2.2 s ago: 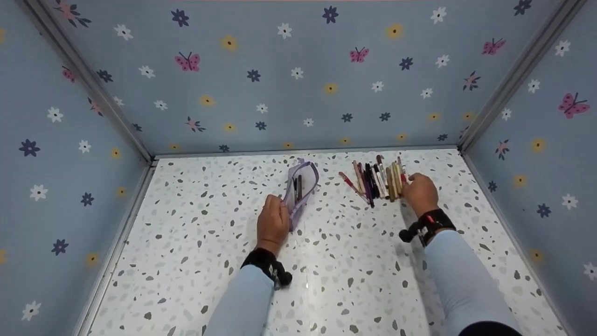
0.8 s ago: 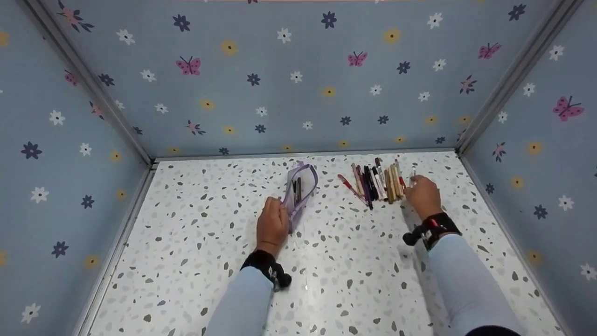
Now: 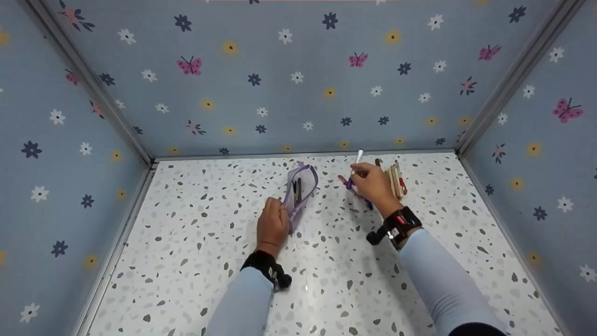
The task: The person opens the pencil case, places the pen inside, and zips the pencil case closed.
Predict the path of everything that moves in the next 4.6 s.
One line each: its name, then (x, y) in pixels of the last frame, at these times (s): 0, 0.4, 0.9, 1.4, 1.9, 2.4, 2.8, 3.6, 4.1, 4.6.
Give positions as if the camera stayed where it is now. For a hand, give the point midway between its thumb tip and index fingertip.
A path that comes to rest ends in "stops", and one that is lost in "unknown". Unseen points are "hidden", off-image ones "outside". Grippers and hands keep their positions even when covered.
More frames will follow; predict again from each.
white pen with blue cap: (354, 169) (324, 176) (306, 185) (296, 193) (296, 193) hidden hidden hidden hidden hidden
right hand: (345, 167) (312, 175) (294, 185) (313, 180) (350, 171) (384, 170) (390, 180) (398, 187) (402, 193) (397, 176)

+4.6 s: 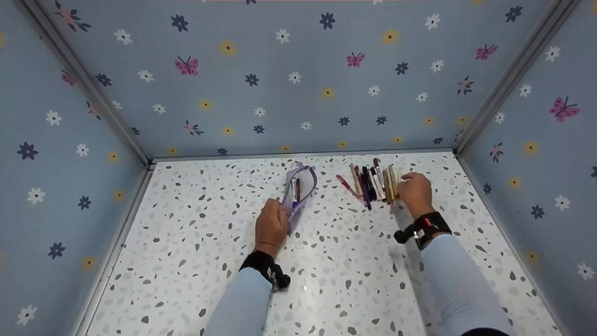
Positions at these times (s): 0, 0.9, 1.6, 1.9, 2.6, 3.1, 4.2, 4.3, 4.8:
clear pen with red cap: (405, 182) (311, 184) hidden hidden hidden hidden hidden hidden hidden
cream pen: (397, 180) (397, 180) (397, 180) (398, 179) (401, 177) (403, 179) (410, 184) (409, 185) (365, 178)
right hand: (395, 175) (307, 171) (336, 173) (372, 171) (386, 187) (394, 188) (396, 185) (395, 183) (357, 171)

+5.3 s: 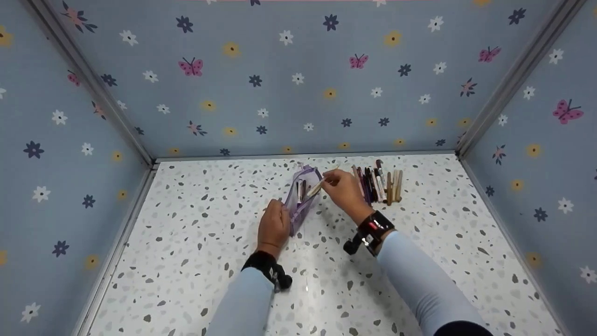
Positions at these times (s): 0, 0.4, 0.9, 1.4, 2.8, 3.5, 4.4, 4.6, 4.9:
cream pen: (318, 186) (302, 197) stops
beige pen: (399, 185) (399, 185) (399, 185) hidden (397, 180) (396, 181) (397, 179) (388, 173) (353, 179)
right hand: (315, 176) (296, 189) (332, 181) (379, 179) (392, 187) (393, 186) (385, 180) (373, 175) (343, 173)

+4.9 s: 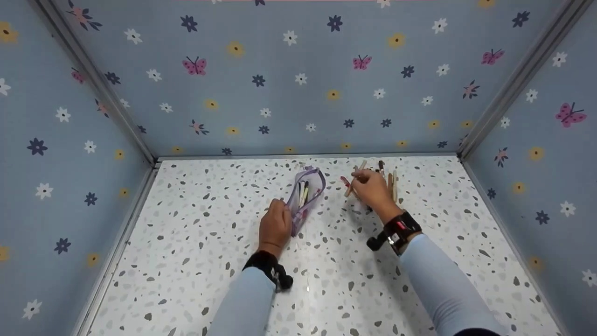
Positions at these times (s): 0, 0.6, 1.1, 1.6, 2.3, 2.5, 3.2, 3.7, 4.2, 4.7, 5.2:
beige pen: (354, 179) (308, 190) (307, 194) hidden hidden hidden hidden hidden hidden hidden hidden
beige pen: (395, 185) (395, 185) (395, 185) (394, 182) (394, 180) (397, 181) (401, 184) (397, 183) (358, 184) (320, 189) (308, 193)
right hand: (345, 174) (298, 185) (318, 181) (372, 177) (383, 186) (384, 188) (387, 192) (386, 188) (351, 178) (312, 183) (306, 184)

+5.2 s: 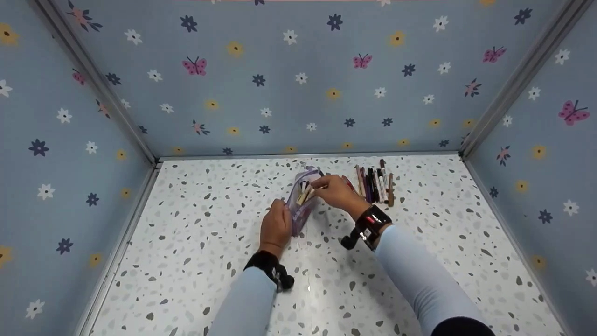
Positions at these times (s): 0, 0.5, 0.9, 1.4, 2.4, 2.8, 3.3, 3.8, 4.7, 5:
gold-brown pen: (391, 189) (391, 189) (390, 183) (394, 185) (357, 186) (321, 190) (304, 193) (297, 187) (297, 187) hidden
left hand: (279, 204) (279, 204) (277, 202) (279, 202) (282, 203) (283, 202) (281, 204) (277, 192) (276, 199) (278, 198)
right hand: (306, 184) (352, 178) (382, 182) (384, 186) (347, 175) (311, 182) (306, 181) (342, 173) (379, 182) (383, 186)

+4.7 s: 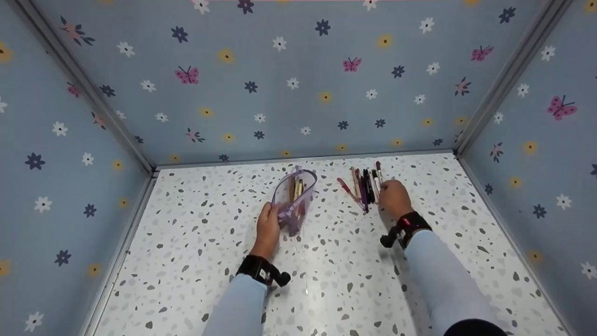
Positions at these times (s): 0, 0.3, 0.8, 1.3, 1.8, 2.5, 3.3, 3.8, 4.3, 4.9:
white marker with brown cap: (380, 175) (381, 175) (386, 177) (386, 182) (351, 178) (306, 190) hidden hidden hidden hidden
left hand: (272, 203) (274, 202) (275, 202) (276, 202) (280, 198) (284, 195) (280, 194) (279, 197) (283, 195) (282, 192)
right hand: (374, 183) (378, 187) (379, 185) (379, 180) (343, 179) (299, 186) (360, 177) (373, 184) (372, 185) (360, 179)

